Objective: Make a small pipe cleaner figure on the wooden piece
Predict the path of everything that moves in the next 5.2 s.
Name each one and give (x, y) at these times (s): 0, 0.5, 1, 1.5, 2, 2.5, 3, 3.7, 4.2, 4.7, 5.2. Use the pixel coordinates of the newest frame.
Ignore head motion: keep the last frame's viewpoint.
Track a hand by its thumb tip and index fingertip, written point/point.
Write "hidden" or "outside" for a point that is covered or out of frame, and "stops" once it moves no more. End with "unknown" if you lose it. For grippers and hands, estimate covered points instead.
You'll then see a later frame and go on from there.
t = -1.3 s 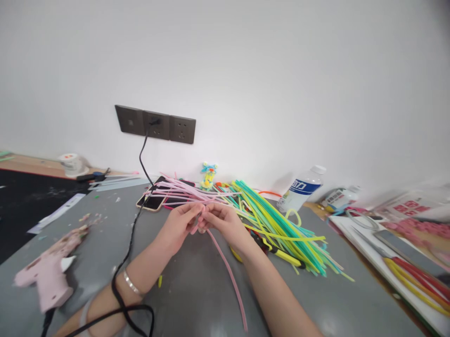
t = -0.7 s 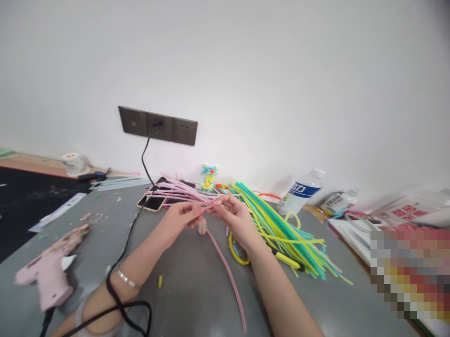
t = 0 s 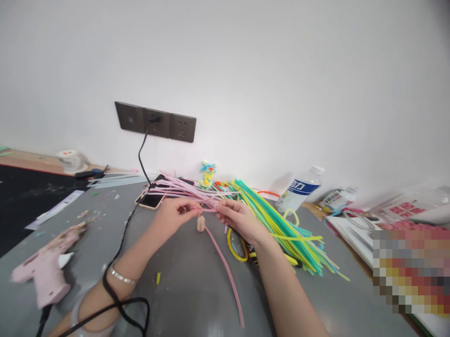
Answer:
short pink pipe cleaner with curled ends: (209, 211) (198, 201) (197, 204) (197, 205) (197, 205) (199, 199) (197, 200) (200, 203) (200, 216) (199, 202) (199, 203)
left hand: (201, 210)/(202, 211) (205, 204)/(203, 208) (207, 207)/(203, 218) (209, 208)/(205, 219) (209, 212)/(204, 222) (204, 204)/(205, 210) (204, 204)/(202, 213) (207, 208)/(203, 215) (204, 226)/(201, 231) (206, 207)/(200, 213) (204, 207)/(200, 212)
right hand: (215, 207)/(218, 213) (206, 207)/(208, 211) (204, 214)/(203, 208) (205, 215)/(203, 213) (205, 217)/(205, 215) (211, 209)/(211, 205) (207, 208)/(206, 211) (208, 210)/(211, 214) (203, 229)/(204, 234) (203, 210)/(209, 216) (209, 213)/(212, 221)

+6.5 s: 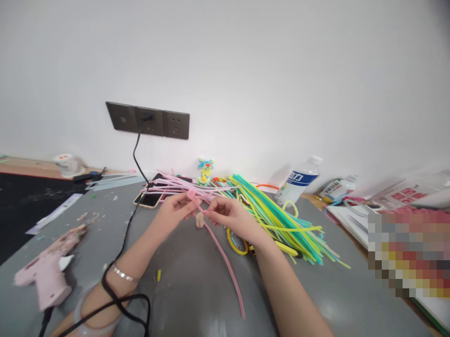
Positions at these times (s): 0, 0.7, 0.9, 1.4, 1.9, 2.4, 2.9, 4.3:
short pink pipe cleaner with curled ends: (196, 203) (204, 202) (203, 200) (207, 210) (207, 204) (212, 214) (207, 220) (209, 218)
left hand: (201, 202)/(199, 209) (200, 203)/(200, 196) (199, 200)/(196, 197) (198, 210)/(201, 214) (204, 207)/(201, 210) (205, 205)/(206, 208) (204, 207)/(202, 214) (205, 205)/(203, 212)
right hand: (203, 213)/(211, 220) (212, 196)/(212, 202) (213, 194)/(213, 200) (214, 203)/(221, 210) (215, 194)/(217, 199) (208, 202)/(208, 200) (201, 212)/(208, 215) (204, 209)/(208, 216)

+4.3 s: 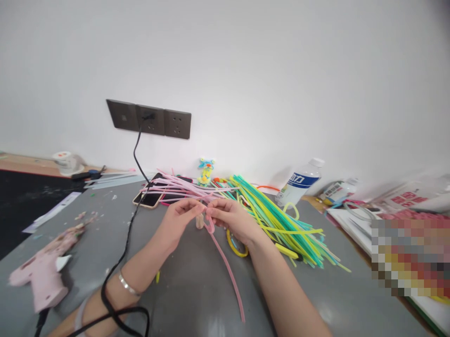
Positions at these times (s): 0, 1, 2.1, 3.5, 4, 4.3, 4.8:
short pink pipe cleaner with curled ends: (210, 219) (204, 198) (204, 202) (203, 201) (201, 205) (204, 204) (191, 201)
left hand: (206, 206)/(204, 213) (201, 198)/(200, 203) (200, 201)/(195, 206) (199, 204)/(197, 206) (196, 203)/(196, 205) (196, 204)/(198, 204) (189, 195)/(185, 197)
right hand: (205, 210)/(209, 217) (209, 200)/(212, 200) (216, 196)/(213, 202) (211, 200)/(211, 199) (207, 202)/(208, 206) (210, 200)/(213, 207) (215, 198)/(214, 197)

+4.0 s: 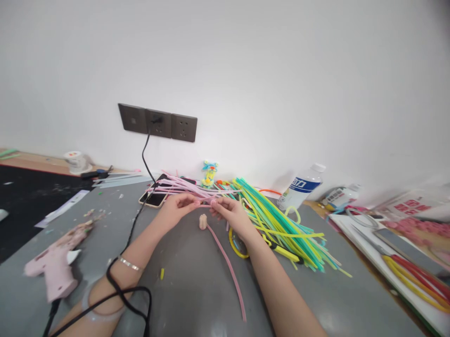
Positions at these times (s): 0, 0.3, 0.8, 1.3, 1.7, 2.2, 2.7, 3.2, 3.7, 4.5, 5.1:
short pink pipe cleaner with curled ends: (205, 206) (208, 205) (196, 201) (197, 209) (192, 214) stops
long pink pipe cleaner: hidden hidden hidden hidden hidden hidden (198, 192) (227, 193) (220, 193) (226, 201) (231, 195)
left hand: (201, 203)/(200, 206) (200, 205)/(202, 205) (194, 196)/(190, 198) (193, 210)/(190, 210) (191, 204)/(183, 208) (185, 193)/(181, 185) (178, 186)/(180, 185) (207, 208)/(211, 214) (214, 222)/(210, 227) (205, 201)/(201, 208) (211, 208)/(205, 216)
right hand: (211, 202)/(211, 207) (214, 201)/(217, 208) (218, 199)/(217, 198) (220, 206)/(208, 200) (219, 199)/(214, 201) (219, 200)/(214, 205) (222, 198)/(217, 199) (215, 199)/(212, 199) (214, 202)/(210, 201) (214, 199)/(216, 203) (221, 197)/(219, 201)

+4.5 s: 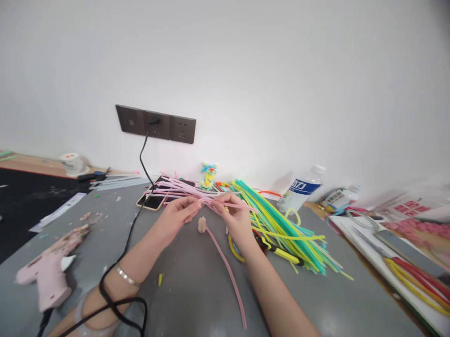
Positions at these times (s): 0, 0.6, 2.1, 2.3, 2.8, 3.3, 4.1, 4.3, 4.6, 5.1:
long pink pipe cleaner: (225, 204) (231, 198) (232, 211) (229, 218) (234, 205) (224, 201) (220, 220) (216, 222) (231, 198) (217, 200)
left hand: (204, 204)/(199, 211) (210, 211)/(204, 219) (203, 205)/(201, 211) (203, 202)/(201, 210) (203, 205)/(204, 215) (209, 222)/(208, 229) (202, 203)/(199, 210) (200, 200)/(198, 205) (203, 202)/(204, 210) (213, 222)/(209, 229)
right hand: (213, 202)/(215, 206) (220, 200)/(218, 204) (210, 206)/(211, 212) (204, 211)/(207, 219) (213, 209)/(213, 212) (210, 213)/(209, 214) (202, 212)/(205, 216) (199, 214)/(200, 216) (214, 203)/(212, 206) (208, 211)/(206, 213)

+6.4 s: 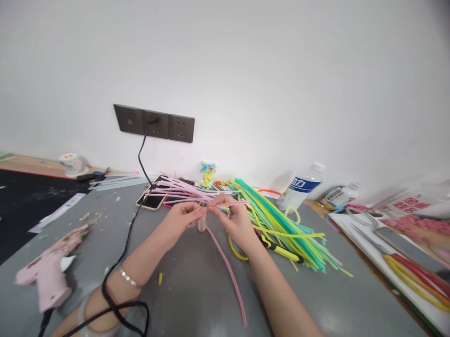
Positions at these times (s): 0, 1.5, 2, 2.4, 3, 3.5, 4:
long pink pipe cleaner: (224, 205) (217, 212) (217, 206) (220, 211) (210, 208) (198, 218) (203, 210)
left hand: (209, 210)/(202, 222) (203, 202)/(202, 208) (203, 202)/(204, 212) (210, 214)/(205, 224) (203, 200)/(199, 208) (205, 203)/(201, 212) (205, 205)/(201, 213)
right hand: (210, 206)/(209, 211) (210, 210)/(211, 217) (213, 206)/(211, 208) (212, 210)/(216, 214) (209, 207)/(209, 213) (200, 210)/(204, 217) (201, 210)/(204, 215)

